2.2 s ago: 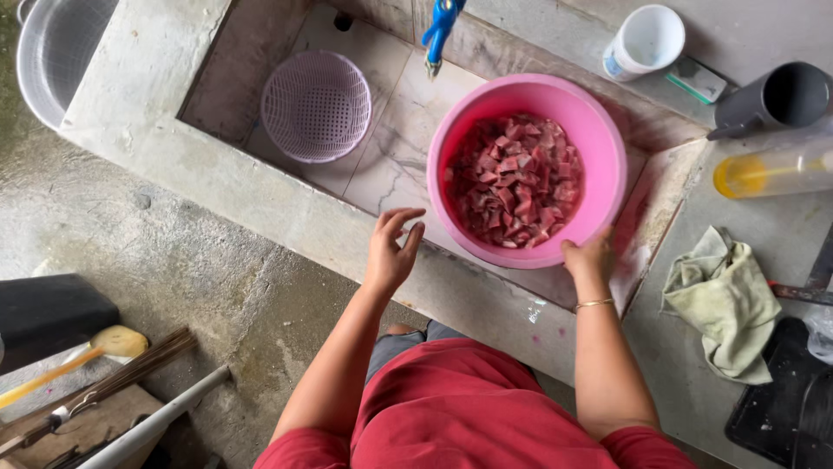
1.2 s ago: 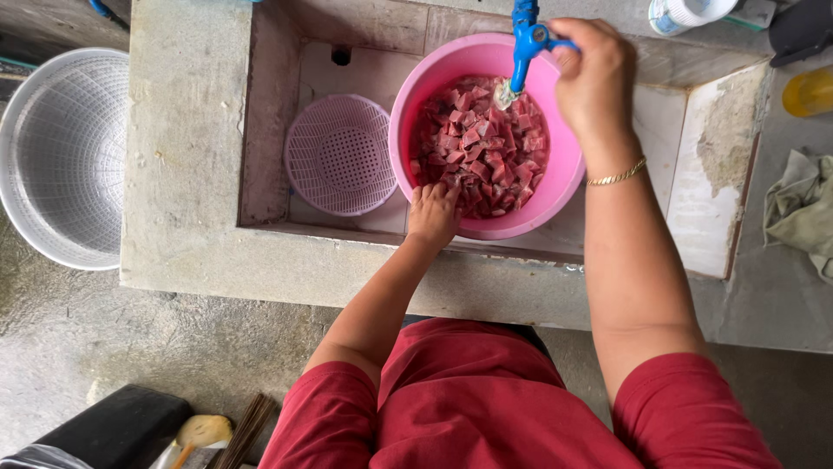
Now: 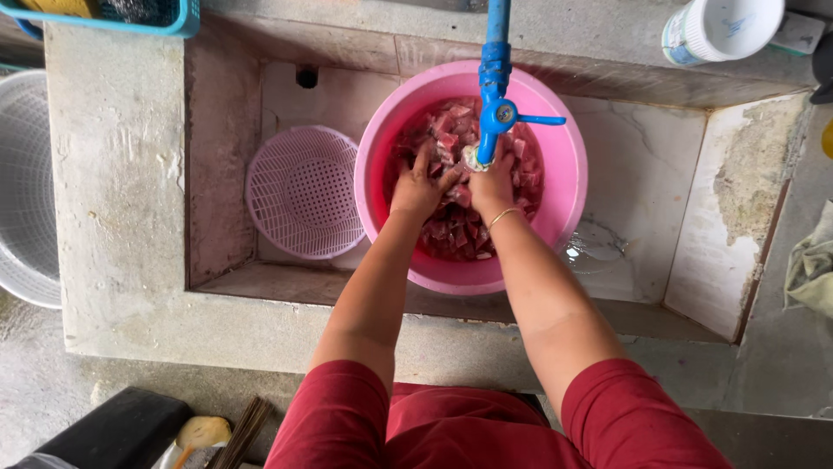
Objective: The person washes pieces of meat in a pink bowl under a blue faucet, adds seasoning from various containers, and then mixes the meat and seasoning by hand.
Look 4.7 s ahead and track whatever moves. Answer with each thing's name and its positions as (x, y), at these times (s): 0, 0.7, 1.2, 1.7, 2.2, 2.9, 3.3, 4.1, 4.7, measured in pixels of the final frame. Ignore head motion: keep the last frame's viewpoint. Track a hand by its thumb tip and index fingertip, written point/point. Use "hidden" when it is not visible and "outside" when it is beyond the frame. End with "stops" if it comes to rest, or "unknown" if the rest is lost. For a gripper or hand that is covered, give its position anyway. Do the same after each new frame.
pile of raw meat pieces: (465, 179) (469, 194) (463, 189) (461, 195) (461, 190) (466, 191) (464, 197) (459, 193) (466, 186)
left hand: (458, 172)/(427, 135) (447, 134)/(423, 115) (460, 174)/(458, 173) (417, 170)/(415, 195) (448, 133)/(443, 115) (487, 167)/(484, 142) (430, 136)/(431, 116) (423, 183)/(446, 206) (435, 183)/(426, 165)
right hand: (471, 158)/(490, 133) (496, 140)/(504, 123) (472, 192)/(472, 195) (489, 170)/(516, 171) (476, 120)/(471, 114) (447, 195)/(459, 155) (427, 143)/(428, 143) (475, 180)/(481, 178) (495, 174)/(501, 161)

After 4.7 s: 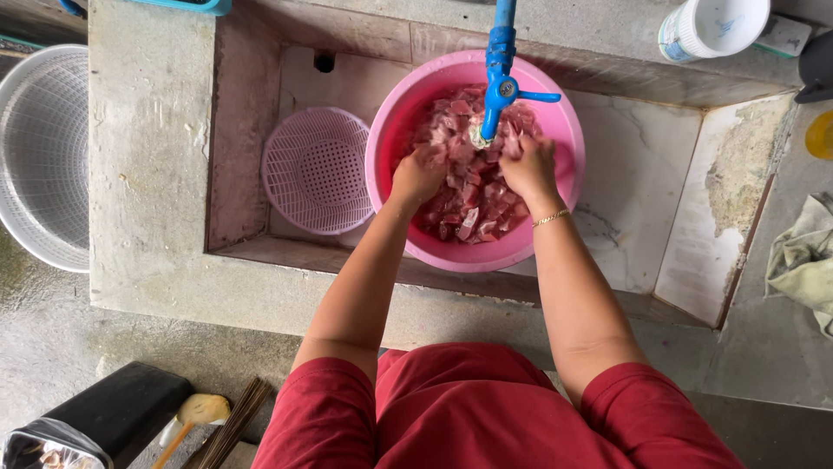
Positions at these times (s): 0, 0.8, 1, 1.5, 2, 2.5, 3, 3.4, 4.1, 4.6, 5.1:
pink plastic bowl: (475, 160) (475, 160) (475, 160) (475, 160) (475, 160) (475, 160) (476, 177) (522, 186) (551, 184) stops
pile of raw meat pieces: (474, 169) (470, 164) (471, 166) (470, 171) (473, 165) (466, 165) (481, 181) (524, 180) (544, 178) stops
left hand: (444, 164)/(436, 147) (474, 123)/(472, 94) (455, 156)/(441, 132) (452, 163)/(451, 164) (464, 130)/(448, 107) (442, 122)/(438, 92) (464, 157)/(460, 101) (500, 170)/(498, 108) (515, 166)/(517, 117) (513, 170)/(510, 110) (514, 168)/(511, 111)
right hand: (502, 158)/(509, 145) (480, 109)/(484, 96) (483, 143)/(490, 107) (485, 160)/(476, 185) (481, 134)/(483, 126) (461, 131)/(457, 127) (558, 216)/(575, 209) (609, 222)/(625, 207) (641, 220)/(651, 198) (643, 213)/(654, 189) (640, 215)/(652, 185)

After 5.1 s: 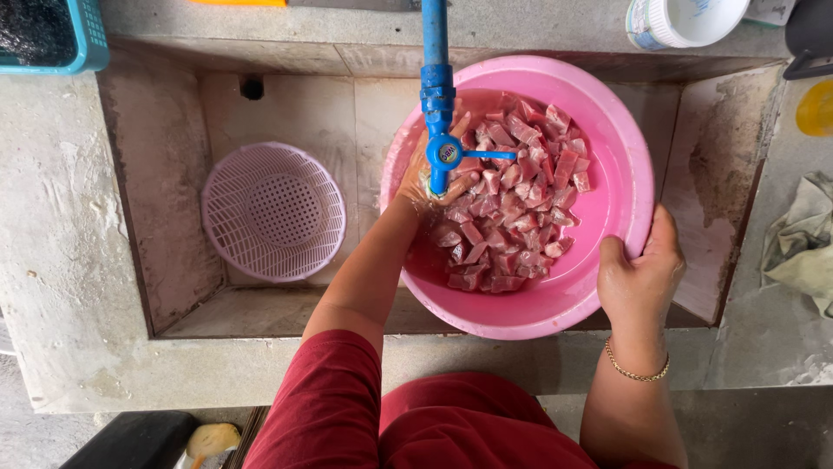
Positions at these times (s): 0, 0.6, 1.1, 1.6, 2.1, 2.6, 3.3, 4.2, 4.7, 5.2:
pink plastic bowl: (517, 197) (518, 195) (515, 195) (513, 196) (508, 197) (504, 199) (500, 199) (500, 193) (508, 202) (539, 217)
pile of raw meat pieces: (508, 195) (509, 192) (507, 193) (505, 194) (503, 196) (500, 198) (497, 199) (500, 194) (505, 198) (535, 213)
left hand: (478, 179)/(466, 115) (482, 177)/(470, 133) (479, 173)/(468, 133) (479, 171)/(468, 125) (474, 181)/(461, 124) (468, 186)/(459, 125) (469, 184)/(458, 123) (475, 170)/(457, 121) (481, 187)/(464, 132) (507, 199)/(501, 156)
right hand: (619, 237)/(630, 202) (618, 233)/(633, 193) (611, 233)/(625, 197) (602, 233)/(621, 196) (592, 232)/(611, 199) (581, 231)/(602, 200) (573, 229)/(592, 203) (568, 224)/(591, 195) (581, 241)/(598, 209) (608, 247)/(629, 210)

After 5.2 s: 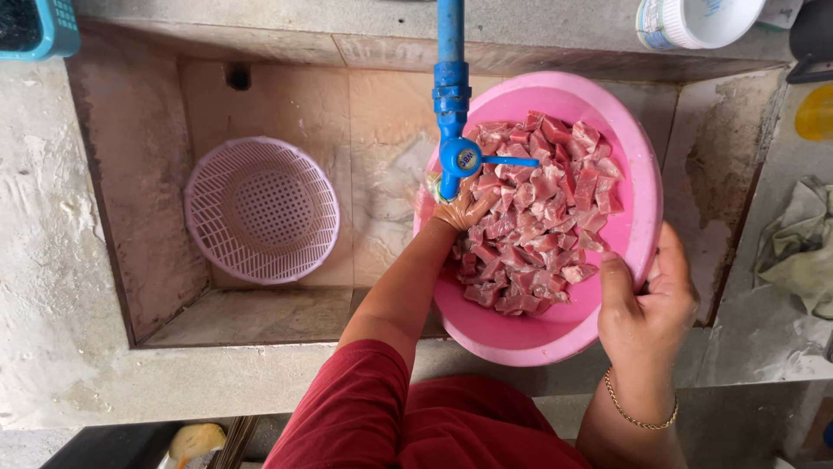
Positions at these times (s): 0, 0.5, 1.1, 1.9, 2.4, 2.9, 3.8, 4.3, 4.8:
pink plastic bowl: (539, 218) (535, 213) (521, 208) (516, 205) (516, 206) (518, 207) (513, 223) (466, 194) (453, 206)
pile of raw meat pieces: (534, 212) (537, 212) (532, 210) (528, 210) (526, 211) (528, 212) (495, 206) (437, 187) (430, 185)
left hand: (503, 197)/(497, 152) (499, 194)/(489, 162) (502, 192)/(483, 146) (506, 190)/(484, 141) (505, 189)/(489, 142) (504, 187)/(493, 144) (467, 181)/(448, 132) (438, 158)/(427, 110) (417, 156)/(386, 135)
right hand: (612, 251)/(634, 213) (602, 246)/(630, 208) (587, 240)/(616, 208) (579, 236)/(610, 206) (578, 237)/(609, 205) (580, 238)/(614, 199) (618, 222)/(637, 180) (568, 207)/(592, 185) (442, 146)/(477, 122)

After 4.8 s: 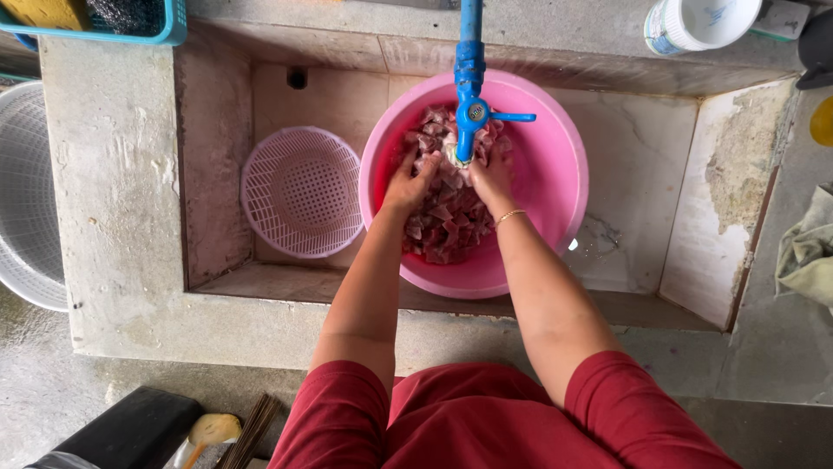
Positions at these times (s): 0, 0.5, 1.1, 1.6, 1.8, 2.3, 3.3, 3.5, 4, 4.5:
left hand: (441, 154)/(415, 139) (453, 168)/(441, 159) (438, 131)/(417, 122) (451, 153)/(453, 152) (461, 155)/(441, 143) (421, 172)/(412, 196) (427, 172)/(399, 151) (431, 192)/(436, 206) (450, 170)/(441, 168) (428, 176)/(393, 151)
right hand: (463, 151)/(495, 135) (476, 181)/(474, 166) (480, 122)/(482, 113) (461, 157)/(458, 157) (484, 153)/(487, 139) (493, 171)/(498, 188) (502, 163)/(513, 152) (485, 183)/(507, 188) (462, 164)/(466, 157) (509, 164)/(524, 151)

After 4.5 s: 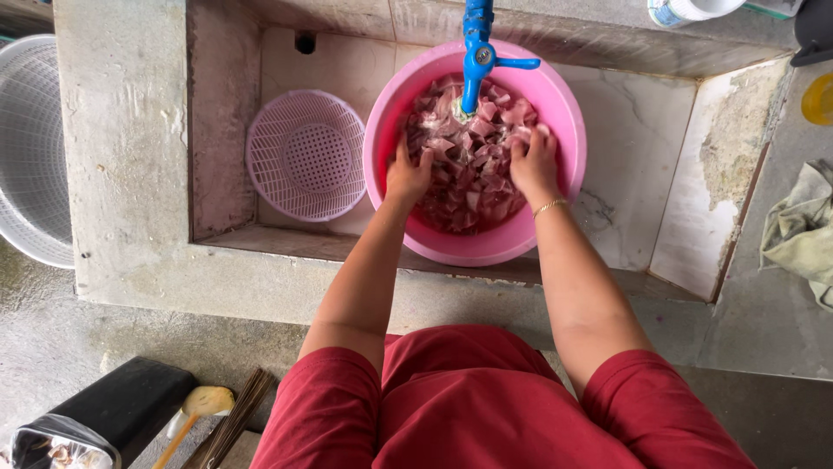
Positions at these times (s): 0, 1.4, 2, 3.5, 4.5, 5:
pile of raw meat pieces: (469, 155) (462, 151) (463, 150) (465, 160) (464, 165) (473, 172)
left hand: (431, 150)/(397, 125) (440, 148)/(415, 122) (456, 158)/(450, 159) (464, 162)/(452, 151) (423, 161)/(412, 147) (436, 152)/(440, 170)
right hand: (512, 140)/(528, 129) (471, 151)/(504, 123) (469, 167)/(460, 164) (468, 159)/(474, 139) (472, 204)/(463, 185) (490, 153)/(509, 156)

